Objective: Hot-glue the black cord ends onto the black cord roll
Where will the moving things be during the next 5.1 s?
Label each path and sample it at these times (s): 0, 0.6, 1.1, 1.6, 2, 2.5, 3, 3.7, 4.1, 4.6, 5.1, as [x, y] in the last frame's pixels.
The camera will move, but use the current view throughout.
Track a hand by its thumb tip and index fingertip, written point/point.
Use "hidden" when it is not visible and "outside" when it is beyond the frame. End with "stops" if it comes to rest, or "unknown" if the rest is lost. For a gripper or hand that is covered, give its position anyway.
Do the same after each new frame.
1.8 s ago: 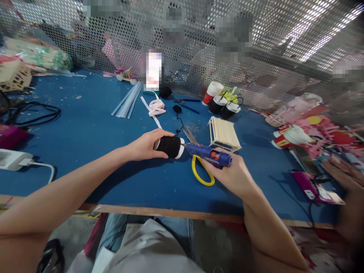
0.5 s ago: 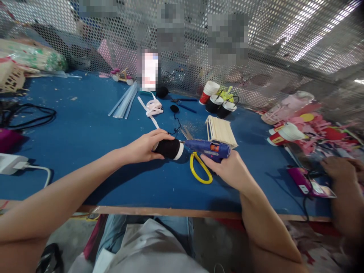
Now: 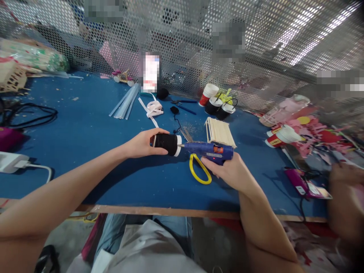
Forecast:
paper cup wrapped in black cord: [167, 144] [168, 145] [167, 145] [167, 147] [168, 148] [174, 156] [175, 155] [178, 162] [179, 158] stops
blue hot glue gun: [212, 152] [219, 139] [221, 126] [221, 126] [229, 133] stops
left hand: [167, 152]/[169, 135] [167, 153]/[169, 135] [167, 154]/[170, 135] [166, 155]/[172, 138] [166, 157]/[174, 135] [168, 165]/[183, 135] [174, 164]/[177, 142] [175, 173]/[181, 151] [176, 172]/[183, 149] [175, 170]/[184, 150] [175, 172]/[185, 152]
right hand: [202, 159]/[205, 160] [209, 150]/[211, 147] [221, 130]/[227, 132] [225, 130]/[228, 133] [221, 129]/[221, 130] [173, 148]/[176, 147] [198, 134]/[197, 134] [191, 139]/[190, 137] [189, 142]/[187, 140] [191, 140]/[190, 138] [188, 142]/[186, 140]

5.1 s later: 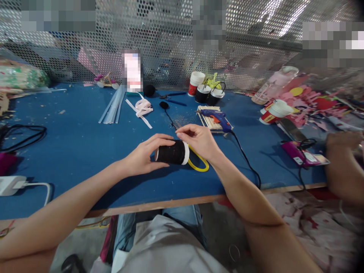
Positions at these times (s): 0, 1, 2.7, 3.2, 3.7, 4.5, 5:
paper cup wrapped in black cord: [172, 152] [162, 139] [164, 148] [159, 143] stops
blue hot glue gun: [218, 118] [218, 118] [215, 115] [205, 114] [199, 140] [197, 146] [197, 148]
left hand: [169, 166]/[175, 145] [164, 149]/[162, 130] [164, 154]/[169, 138] [159, 149]/[162, 134] [158, 145]/[159, 132] stops
right hand: [177, 134]/[176, 133] [181, 130]/[178, 134] [218, 122]/[221, 119] [200, 128]/[202, 130] [189, 148]/[194, 151] [190, 153]/[192, 153] [190, 154]/[193, 154]

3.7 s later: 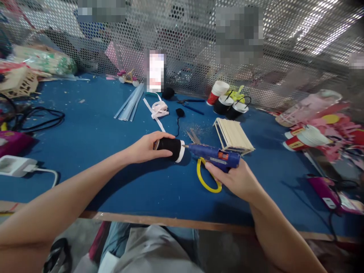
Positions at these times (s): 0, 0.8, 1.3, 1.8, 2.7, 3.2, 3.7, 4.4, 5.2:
blue hot glue gun: [216, 156] [212, 163] [212, 165] [215, 162] [217, 162] [216, 158] [218, 159] [216, 159] [213, 167]
left hand: [171, 153]/[174, 139] [172, 151]/[174, 137] [173, 153]/[174, 138] [172, 156]/[176, 141] [172, 159]/[177, 143] [172, 162]/[178, 145] [171, 162]/[179, 145] [172, 161]/[179, 145] [173, 156]/[175, 140]
right hand: [205, 165]/[209, 168] [205, 170]/[208, 170] [205, 172]/[208, 172] [208, 169]/[210, 169] [208, 168]/[213, 171] [208, 165]/[210, 164] [208, 166]/[210, 166] [208, 167]/[210, 167] [207, 175]/[210, 177]

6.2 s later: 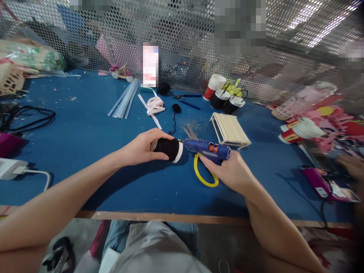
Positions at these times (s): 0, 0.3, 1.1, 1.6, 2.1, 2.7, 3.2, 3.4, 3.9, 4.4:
paper cup wrapped in black cord: [168, 149] [168, 148] [167, 148] [177, 159] [174, 156] [176, 161] [178, 161] [179, 160] [179, 157] [174, 157]
blue hot glue gun: [209, 149] [207, 144] [235, 124] [243, 132] stops
left hand: [168, 157]/[173, 140] [168, 156]/[172, 138] [169, 156]/[172, 138] [173, 169]/[185, 134] [176, 157]/[174, 144] [175, 168]/[176, 150] [175, 173]/[178, 148] [175, 172]/[179, 147] [176, 170]/[182, 149] [177, 165]/[177, 141]
right hand: [203, 157]/[207, 160] [201, 154]/[208, 161] [236, 125]/[242, 128] [179, 143]/[174, 146] [198, 129]/[199, 135] [192, 131]/[195, 137] [190, 136]/[192, 143] [188, 137]/[191, 143] [188, 139]/[193, 145] [182, 141]/[186, 146]

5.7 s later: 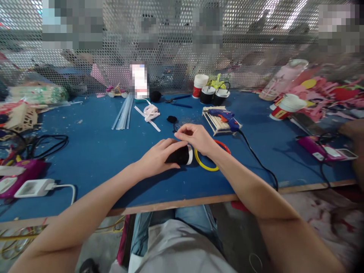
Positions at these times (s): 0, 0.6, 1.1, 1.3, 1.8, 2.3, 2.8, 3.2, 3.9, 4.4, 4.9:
paper cup wrapped in black cord: [179, 155] [178, 154] [177, 153] [174, 150] [171, 144] stops
blue hot glue gun: [226, 118] [227, 111] [228, 106] [229, 104] [210, 135] [207, 145] [209, 147] [210, 143] [209, 139] [208, 144] [211, 129]
left hand: [181, 166]/[185, 145] [180, 166]/[181, 147] [178, 165]/[179, 145] [176, 161]/[178, 141] [171, 153]/[174, 136] [170, 153]/[173, 135] [170, 153]/[174, 135] [170, 153]/[175, 139] [170, 153]/[176, 141] [172, 152]/[171, 135] [174, 154]/[173, 136]
right hand: [176, 134]/[179, 136] [209, 112]/[209, 116] unknown

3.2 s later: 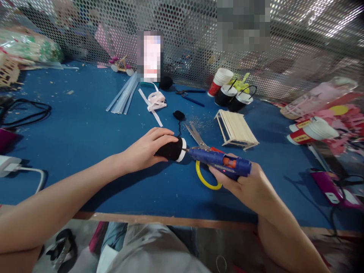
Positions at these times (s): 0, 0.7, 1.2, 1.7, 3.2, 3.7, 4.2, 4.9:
paper cup wrapped in black cord: [171, 148] [172, 150] [170, 146] [172, 148] [179, 158] [176, 155] [177, 161] [181, 161]
blue hot glue gun: [221, 161] [221, 155] [220, 162] [229, 145] [253, 133] stops
left hand: [167, 157]/[177, 142] [168, 157]/[178, 145] [170, 157]/[174, 136] [173, 159]/[177, 138] [173, 166]/[186, 153] [175, 168]/[182, 143] [177, 177]/[181, 149] [178, 177]/[184, 151]
right hand: [212, 172]/[215, 170] [210, 164]/[214, 166] [210, 173]/[222, 181] [216, 155]/[222, 161] [188, 129]/[176, 147] [194, 133]/[192, 137] [198, 130]/[200, 139] [191, 133]/[193, 142]

